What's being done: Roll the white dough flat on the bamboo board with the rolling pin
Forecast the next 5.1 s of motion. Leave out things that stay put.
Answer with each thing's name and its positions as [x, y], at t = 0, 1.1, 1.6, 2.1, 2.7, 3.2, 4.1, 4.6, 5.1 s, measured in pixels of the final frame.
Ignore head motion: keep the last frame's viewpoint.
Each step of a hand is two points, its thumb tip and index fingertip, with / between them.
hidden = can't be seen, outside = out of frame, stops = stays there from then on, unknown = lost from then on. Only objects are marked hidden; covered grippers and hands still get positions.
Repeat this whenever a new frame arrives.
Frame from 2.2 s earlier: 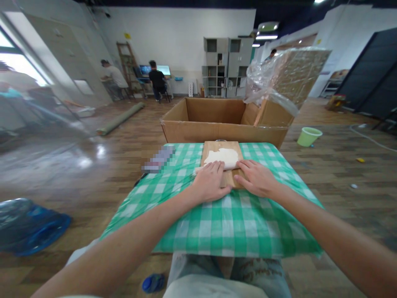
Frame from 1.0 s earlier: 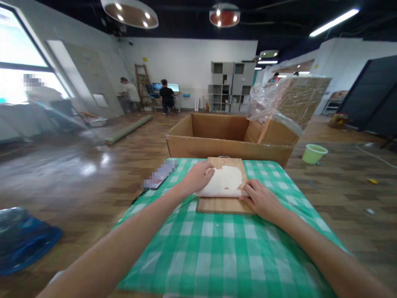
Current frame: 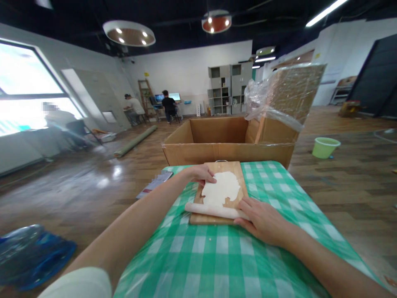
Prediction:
white dough sheet: [221, 190] [227, 191] [228, 200] [226, 198] [225, 204] [222, 200] [226, 199] [228, 198] [225, 196]
pale wooden rolling pin: [217, 211] [226, 200] [226, 182] [224, 173] [230, 183] [229, 191] [223, 174] [225, 170] [226, 167]
left hand: [219, 186]/[214, 181] [225, 191]/[221, 180] [226, 173]/[221, 168] [223, 167]/[226, 164] [226, 187]/[222, 175] [225, 199]/[222, 182] [224, 165]/[226, 164] [223, 160]/[219, 162] [222, 160]/[218, 161]
right hand: [236, 220]/[241, 219] [240, 199]/[245, 197] [230, 175]/[234, 177] [226, 166]/[230, 166] [224, 188]/[222, 176] [223, 198]/[220, 183] [224, 166]/[226, 167] [223, 161]/[227, 165] [223, 160]/[228, 165]

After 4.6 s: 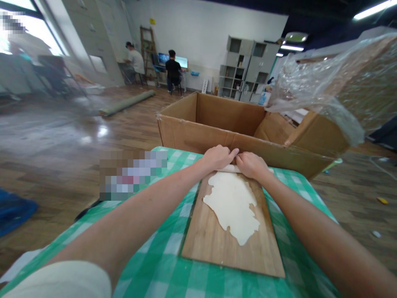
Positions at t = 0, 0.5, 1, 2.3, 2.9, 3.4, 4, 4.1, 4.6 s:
white dough sheet: [232, 204] [229, 201] [227, 202] [231, 199] [225, 194] [225, 195] [225, 189] [226, 182] [233, 197]
pale wooden rolling pin: [236, 169] [237, 165] [241, 174] [251, 184] [270, 158] [277, 160] [272, 162] [274, 161] [284, 157]
left hand: [237, 157]/[229, 156] [235, 156]/[228, 155] [237, 170]/[241, 166] [251, 170]/[254, 169] [218, 169]/[215, 165] [225, 188]/[213, 185] [225, 178]/[221, 180] [226, 169]/[222, 173] [241, 173]/[236, 184]
right hand: [237, 157]/[238, 162] [237, 155]/[239, 163] [239, 175]/[238, 166] [258, 195]/[257, 184] [276, 187]/[274, 189] [280, 188]/[280, 189] [278, 189]/[278, 189] [279, 189]/[279, 189] [285, 187]/[285, 188]

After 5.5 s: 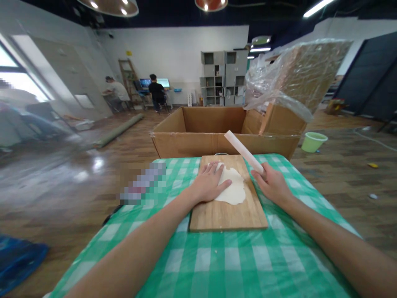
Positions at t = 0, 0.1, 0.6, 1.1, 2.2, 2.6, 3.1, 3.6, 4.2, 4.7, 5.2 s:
white dough sheet: [231, 185] [230, 184] [244, 198] [248, 198] [244, 199] [229, 180] [230, 192] [229, 190] [227, 195] stops
pale wooden rolling pin: [246, 155] [247, 155] [245, 155] [246, 155] [252, 152] [258, 151] [260, 149] [259, 150] [239, 168] stops
left hand: [229, 180]/[222, 166] [225, 175]/[218, 164] [254, 201]/[250, 182] [256, 204]/[253, 183] [246, 187]/[244, 182] [227, 162]/[224, 163] [234, 185]/[233, 181] [232, 178]/[231, 177] [220, 177]/[210, 184] [214, 195]/[214, 187] [216, 181]/[207, 185]
right hand: [253, 172]/[260, 176] [254, 172]/[261, 177] [252, 173]/[259, 177] [254, 173]/[261, 177] [247, 181]/[259, 187] [243, 182]/[260, 185] [245, 178]/[260, 181] [247, 178]/[256, 181] [246, 182]/[254, 188] stops

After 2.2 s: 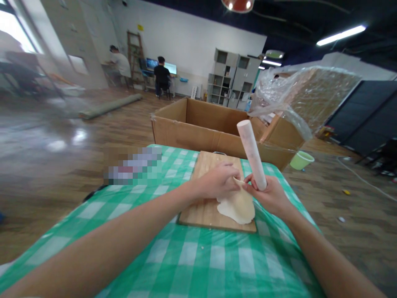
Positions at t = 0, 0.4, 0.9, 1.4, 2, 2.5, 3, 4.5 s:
white dough sheet: [236, 201] [225, 180] [223, 192] [222, 190] [219, 194] stops
pale wooden rolling pin: [253, 157] [259, 157] [260, 156] [259, 157] [235, 170] [236, 170] [235, 171] [226, 175]
left hand: [241, 190]/[239, 185] [226, 162]/[222, 162] [230, 185]/[228, 182] [228, 179]/[226, 178] [215, 175]/[204, 181] [208, 192]/[208, 184] [211, 179]/[201, 181] [227, 167]/[227, 165]
right hand: [243, 184]/[252, 192] [239, 184]/[254, 190] [240, 181]/[254, 187] [243, 181]/[249, 186] [240, 185]/[246, 192] [241, 184]/[248, 193] [241, 186]/[246, 193] [240, 176]/[241, 178]

